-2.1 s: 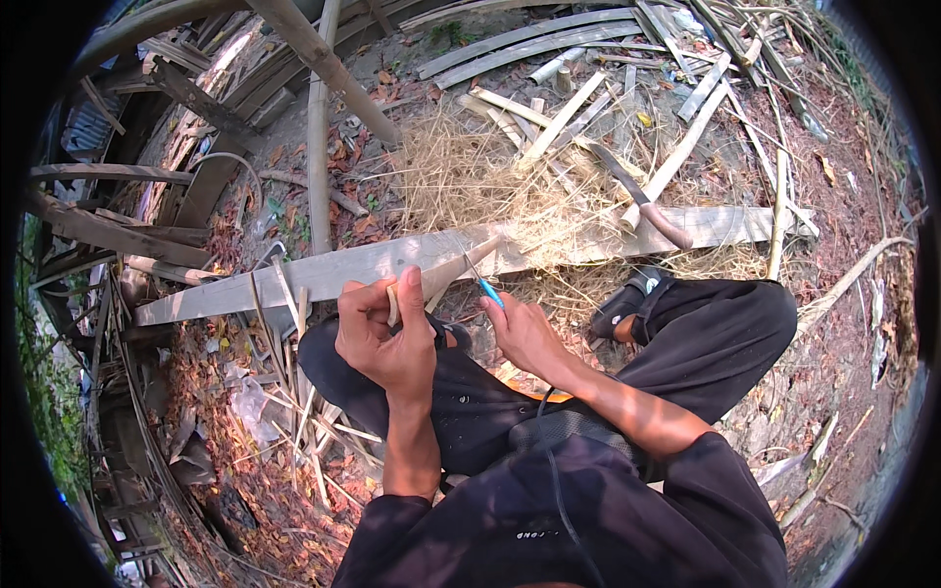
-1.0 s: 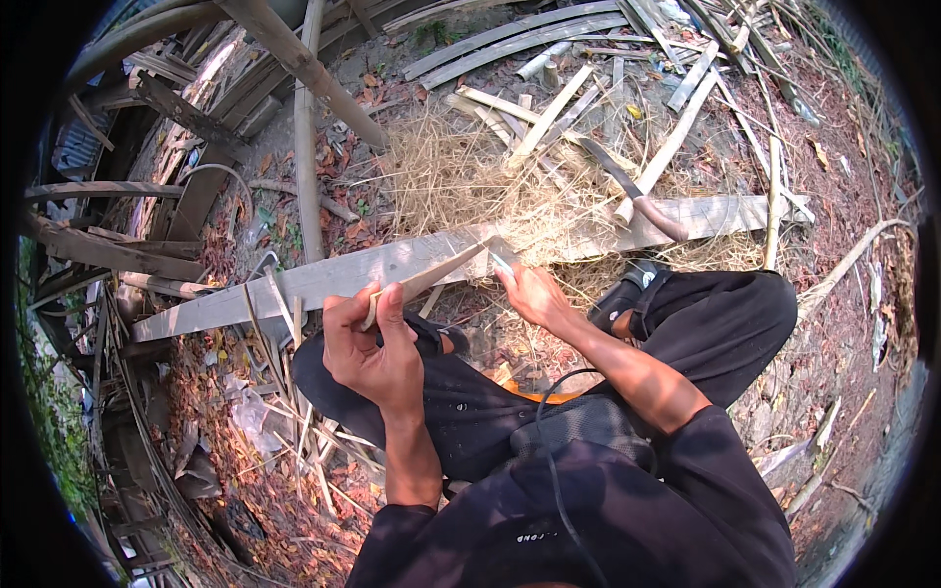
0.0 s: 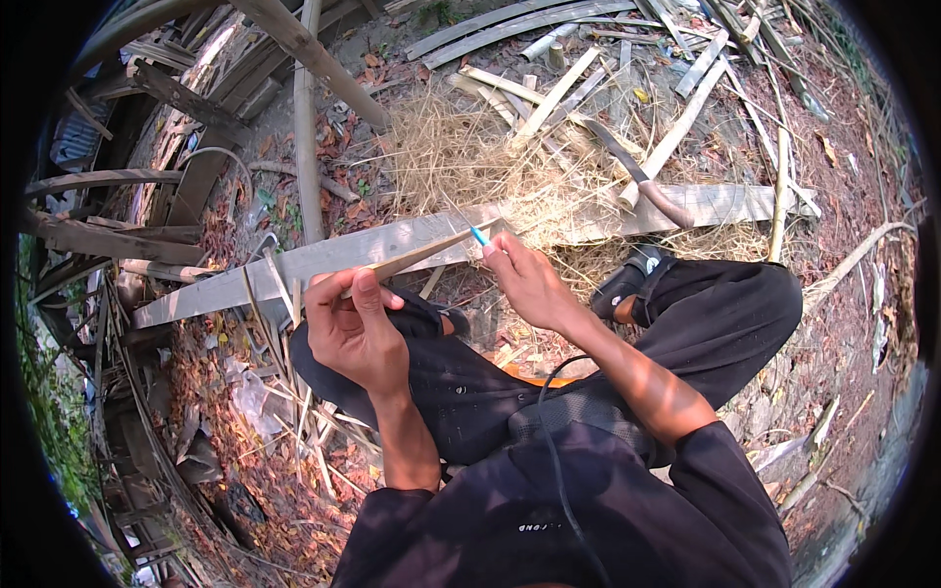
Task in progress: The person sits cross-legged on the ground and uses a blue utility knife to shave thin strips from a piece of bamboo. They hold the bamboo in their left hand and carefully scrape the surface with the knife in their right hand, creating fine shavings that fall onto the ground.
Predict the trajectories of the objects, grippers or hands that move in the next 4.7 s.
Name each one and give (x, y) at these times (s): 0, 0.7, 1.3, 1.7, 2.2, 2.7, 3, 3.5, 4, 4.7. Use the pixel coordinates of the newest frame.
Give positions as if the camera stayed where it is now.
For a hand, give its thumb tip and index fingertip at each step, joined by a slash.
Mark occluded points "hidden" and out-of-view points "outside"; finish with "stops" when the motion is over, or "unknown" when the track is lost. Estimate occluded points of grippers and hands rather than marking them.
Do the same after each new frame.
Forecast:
flat bamboo strip: (415, 257) (431, 156) (398, 210) (433, 217) (444, 228) (437, 224) (446, 225) (441, 216) (455, 212) (441, 206)
blue utility knife: (481, 238) (511, 243) (516, 248) (470, 250) (450, 264) (464, 241) (470, 229) (487, 224) (492, 206) (503, 217)
left hand: (361, 271)/(344, 267) (300, 159)/(266, 141) (296, 174)/(304, 168) (382, 238)/(372, 219) (390, 257)/(380, 245) (390, 250)/(381, 240) (413, 248)/(408, 238) (393, 237)/(382, 222) (414, 204)/(411, 191) (397, 198)/(397, 176)
right hand: (486, 247)/(492, 260) (500, 253)/(500, 247) (523, 255)/(513, 226) (468, 267)/(475, 254) (453, 274)/(468, 273) (467, 256)/(487, 259) (478, 244)/(496, 250) (493, 234)/(506, 234) (487, 216)/(499, 218) (501, 222)/(513, 222)

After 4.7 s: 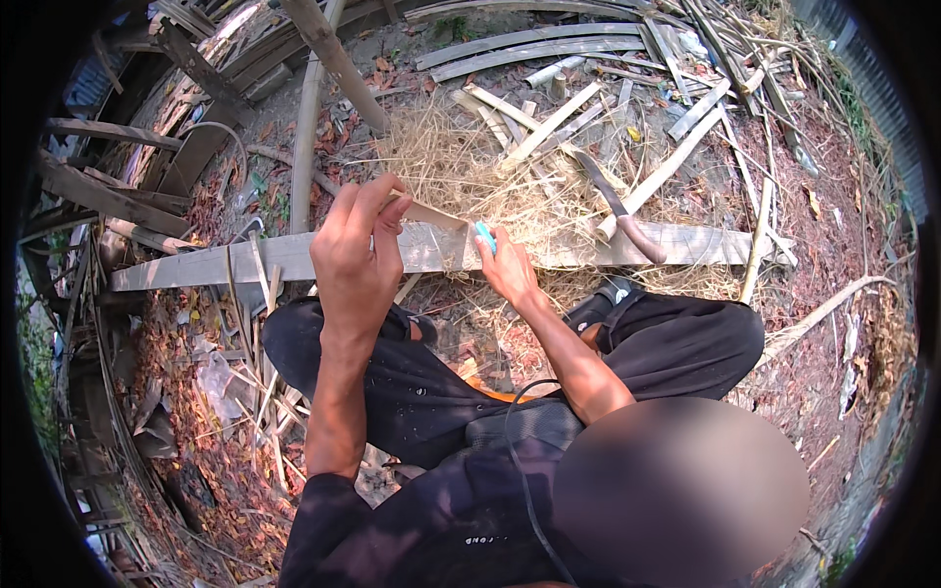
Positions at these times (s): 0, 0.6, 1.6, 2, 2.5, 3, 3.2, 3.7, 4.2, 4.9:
flat bamboo strip: (428, 213) (451, 206) (463, 199) (405, 194) (401, 202) (384, 210) (387, 211) (407, 206) (401, 223) (407, 226)
blue utility knife: (484, 234) (475, 233) (473, 236) (479, 249) (477, 239) (466, 231) (459, 233) (461, 227) (498, 235) (481, 252)
left hand: (389, 200)/(393, 179) (425, 192)/(433, 171) (440, 169)/(442, 155) (342, 161)/(341, 151) (342, 178)/(339, 165) (315, 192)/(315, 186) (324, 185)/(321, 178) (348, 185)/(347, 181) (337, 210)/(335, 199) (319, 227)/(314, 208)
right hand: (481, 238)/(493, 240) (475, 242)/(483, 245) (475, 252)/(479, 252) (473, 235)/(477, 257) (479, 252)/(482, 250) (466, 245)/(473, 248) (457, 242)/(466, 243) (466, 245)/(469, 243) (492, 242)/(500, 240) (477, 261)/(480, 266)

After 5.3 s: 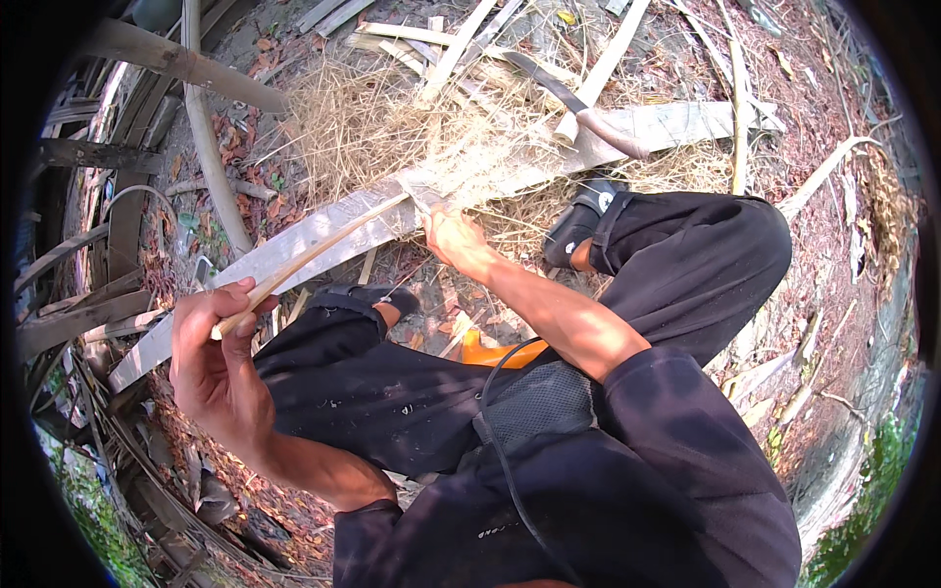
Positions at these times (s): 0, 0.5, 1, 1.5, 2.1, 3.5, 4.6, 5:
flat bamboo strip: (312, 253) (316, 252) (307, 261) (321, 255) (311, 262) (337, 258) (299, 269) (306, 270)
blue utility knife: (422, 207) (416, 209) (396, 222) (430, 218) (400, 219) (442, 213) (426, 213) (434, 214)
left hand: (228, 309)/(219, 286) (252, 289)/(241, 269) (242, 287)/(231, 271) (251, 278)/(238, 261) (244, 280)/(236, 266) (278, 299)/(267, 285) (236, 303)/(242, 290) (249, 308)/(251, 291)
right hand: (426, 223)/(435, 223) (420, 216)/(426, 229) (401, 234)/(411, 232) (432, 229)/(442, 227) (408, 238)/(421, 233) (444, 229)/(458, 228) (438, 227)/(448, 226) (441, 232)/(447, 225)

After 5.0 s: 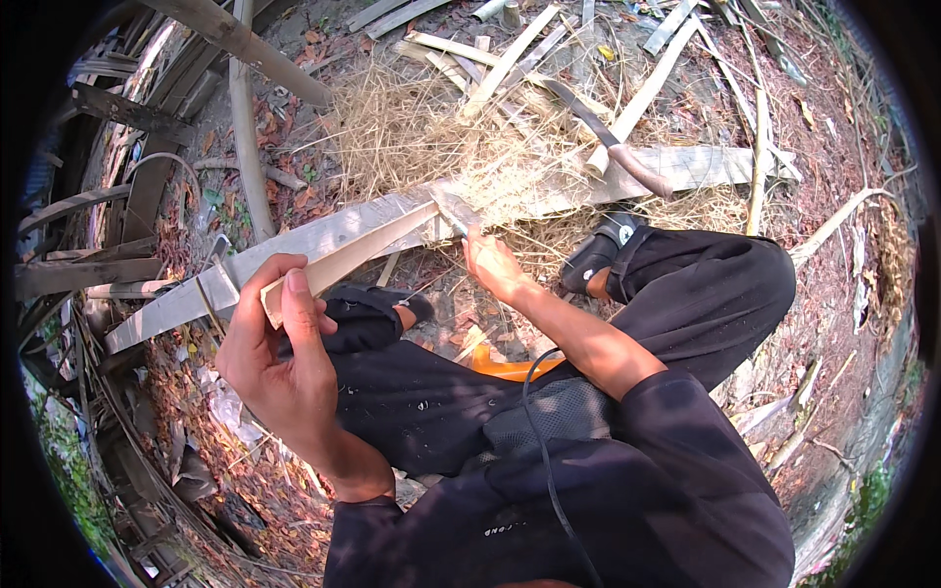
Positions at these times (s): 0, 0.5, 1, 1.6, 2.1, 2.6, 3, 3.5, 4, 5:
flat bamboo strip: (354, 253) (372, 262) (347, 266) (342, 274) (345, 274) (358, 275) (372, 271) (373, 269) (381, 255) (380, 269)
blue utility knife: (460, 226) (454, 223) (414, 231) (436, 238) (438, 246) (436, 237) (456, 242) (466, 231) (473, 231) (472, 222)
left hand: (292, 279)/(295, 264) (304, 294)/(311, 282) (279, 307)/(285, 299) (289, 309)/(297, 296) (285, 311)/(293, 301) (299, 292)/(308, 284) (312, 299)/(321, 284) (326, 307)/(335, 294) (321, 290)/(330, 283) (344, 323)/(343, 319)
right hand: (465, 245)/(471, 239) (464, 239)/(475, 231) (429, 248)/(443, 246) (446, 256)/(461, 252) (441, 267)/(454, 260) (441, 254)/(455, 250) (459, 255)/(475, 257) (465, 246)/(476, 237) (469, 251)/(482, 250) (471, 239)/(480, 238)

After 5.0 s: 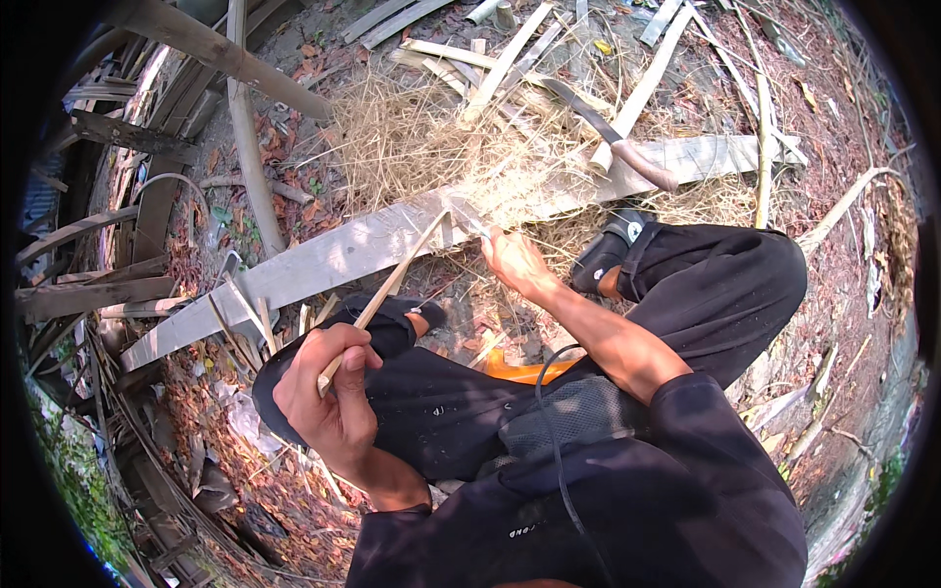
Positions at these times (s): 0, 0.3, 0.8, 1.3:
flat bamboo strip: (385, 287) (362, 287) (351, 288) (342, 294)
blue utility knife: (479, 228) (474, 232) (468, 236) (460, 233)
left hand: (353, 342)/(352, 338) (310, 344)/(317, 333) (288, 333)/(300, 329) (304, 337)/(313, 333)

